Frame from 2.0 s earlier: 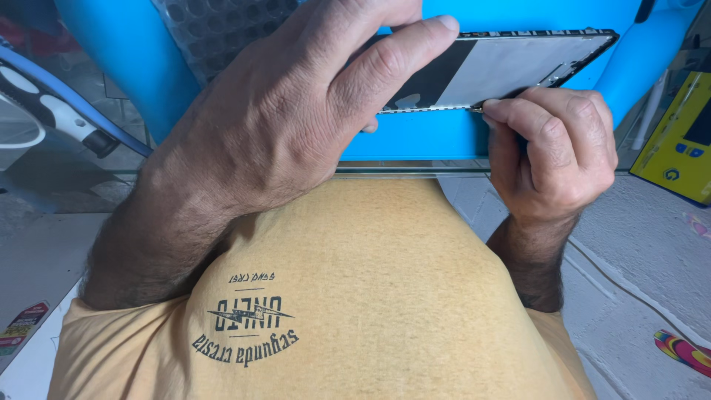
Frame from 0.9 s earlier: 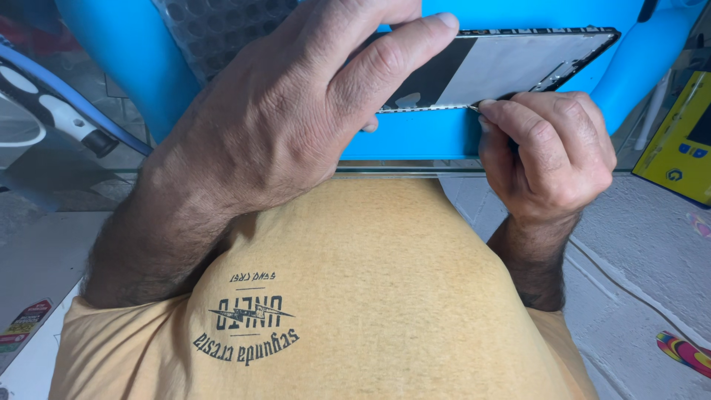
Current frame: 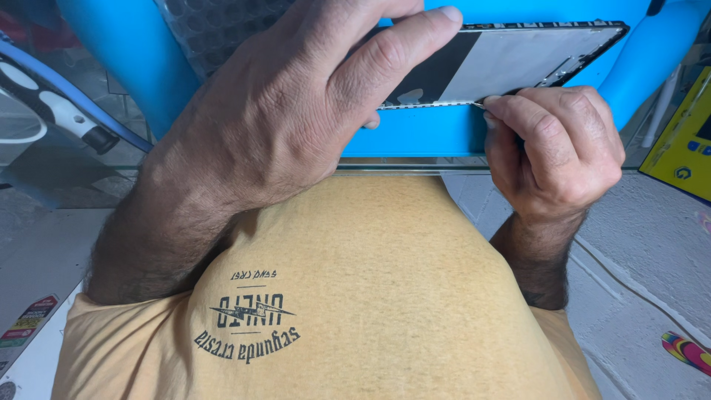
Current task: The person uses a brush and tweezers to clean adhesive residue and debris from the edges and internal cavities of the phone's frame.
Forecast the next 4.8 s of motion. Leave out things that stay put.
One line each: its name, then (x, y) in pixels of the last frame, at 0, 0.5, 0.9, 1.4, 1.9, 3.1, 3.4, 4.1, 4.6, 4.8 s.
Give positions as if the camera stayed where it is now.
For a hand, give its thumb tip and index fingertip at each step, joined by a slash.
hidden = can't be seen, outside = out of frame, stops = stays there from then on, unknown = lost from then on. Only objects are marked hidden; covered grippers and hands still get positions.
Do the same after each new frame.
left hand: (394, 75)/(444, 25) (395, 73)/(443, 22) (397, 71)/(445, 25) (389, 70)/(446, 27) (384, 68)/(445, 27) (392, 73)/(444, 27) (375, 71)/(450, 23) (361, 69)/(444, 27) (387, 67)/(443, 25) (372, 77)/(441, 27)
right hand: (511, 101)/(496, 107) (515, 104)/(502, 107) (518, 105)/(501, 107) (519, 103)/(499, 110) (518, 105)/(496, 112) (518, 103)/(493, 114) (517, 99)/(488, 112) (514, 98)/(514, 106) (509, 99)/(495, 106) (508, 99)/(495, 106)

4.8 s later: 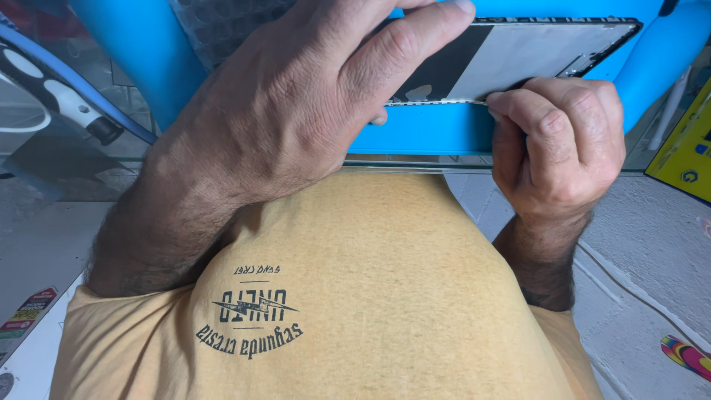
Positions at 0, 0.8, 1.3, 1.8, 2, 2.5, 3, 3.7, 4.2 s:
small thin metal tool: (482, 102) (486, 105) (485, 104) (489, 104) (478, 104) (469, 104) (471, 104) (464, 104) (474, 104)
left hand: (381, 71)/(454, 20) (405, 67)/(454, 18) (409, 66)/(455, 21) (408, 64)/(457, 18) (402, 70)/(460, 19) (403, 70)/(462, 17) (407, 67)/(458, 19) stops
right hand: (518, 96)/(503, 104) (521, 100)/(507, 106) (521, 101)/(505, 107) (527, 103)/(509, 109) (521, 99)/(498, 109) (511, 101)/(486, 110) (518, 97)/(491, 110) (485, 103)/(482, 107) (495, 103)/(492, 104)

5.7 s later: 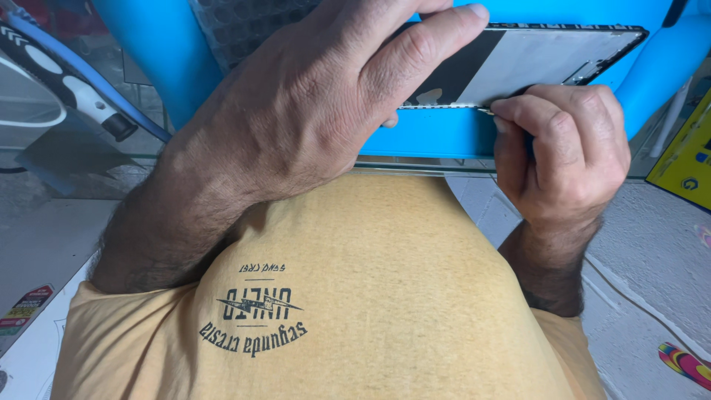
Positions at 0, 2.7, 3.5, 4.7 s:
right hand: (512, 112)/(508, 111) (508, 94)/(506, 103) (507, 104)/(499, 112) (506, 104)/(495, 114)

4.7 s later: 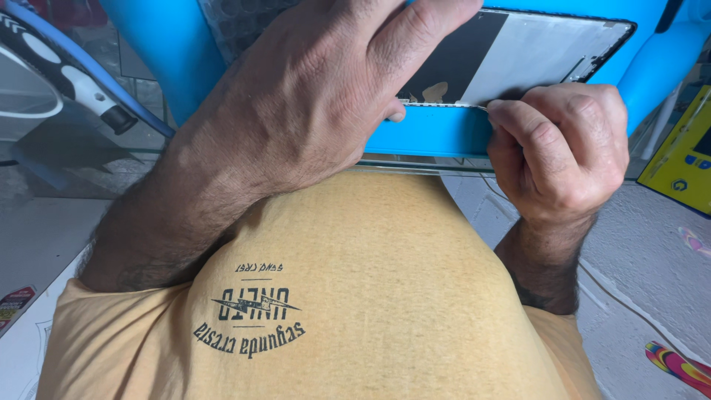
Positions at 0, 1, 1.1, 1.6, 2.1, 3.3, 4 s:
small thin metal tool: (482, 108) (475, 107) (477, 108) (473, 110) (477, 106) (462, 107) (446, 106)
left hand: (389, 103)/outside (398, 110)/outside (392, 108)/outside (398, 112)/outside (399, 112)/outside (405, 115)/(482, 2) (398, 102)/(476, 5)
right hand: (510, 103)/(498, 113) (512, 102)/(492, 113) (509, 104)/(491, 113) (500, 110)/(484, 115) (503, 99)/(497, 108) (490, 109)/(479, 111) (479, 110)/(467, 111)

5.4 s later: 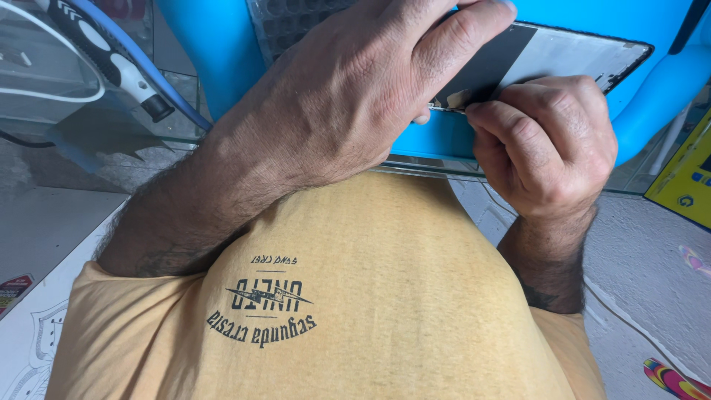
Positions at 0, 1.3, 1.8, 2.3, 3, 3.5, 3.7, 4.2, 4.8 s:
small thin metal tool: (462, 111) (439, 110) (444, 112) (455, 110) (437, 106) (451, 109) (444, 110) (441, 109) (437, 108)
left hand: (420, 88)/(505, 20) (441, 78)/(504, 23) (428, 88)/(501, 23) (417, 101)/(498, 8) (428, 80)/(499, 11) (445, 70)/(503, 12) (429, 92)/(500, 8) (434, 78)/(501, 11) (448, 71)/(505, 14)
right hand: (488, 111)/(479, 115) (462, 115)/(458, 111) (465, 116)/(458, 110) (477, 93)/(480, 105) (459, 103)/(458, 104) (480, 104)/(469, 107) (471, 109)/(463, 110) (468, 114)/(457, 110) (465, 115)/(456, 108)

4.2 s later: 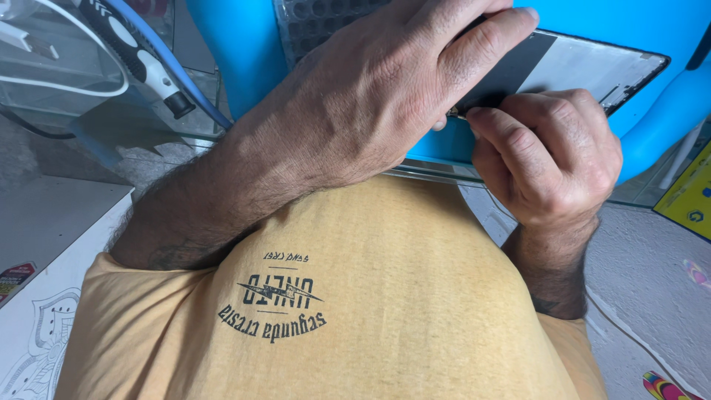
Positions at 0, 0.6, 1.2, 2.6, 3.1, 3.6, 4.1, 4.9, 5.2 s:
phone frame with black and silver panel: (533, 76) (536, 76) (528, 71) (509, 16) (531, 34) outside outside outside (546, 4)
small thin metal tool: (462, 116) (458, 114) (469, 117) (589, 84) (651, 77) (649, 99) (639, 97) (632, 86) (603, 58)
left hand: (456, 85)/(528, 23) (471, 79)/(532, 27) (452, 119)/(524, 13) (430, 80)/outside (437, 80)/outside (548, 245)/(601, 247) outside (486, 106)/(429, 55) (502, 157)/(450, 81)
right hand: (489, 122)/(477, 118) (486, 123)/(476, 116) (489, 112)/(490, 117) (622, 83)/(609, 86) (680, 78)/(669, 77) (673, 101)/(667, 103) (654, 101)/(654, 102) (659, 79)/(647, 85) (619, 60)/(598, 66)

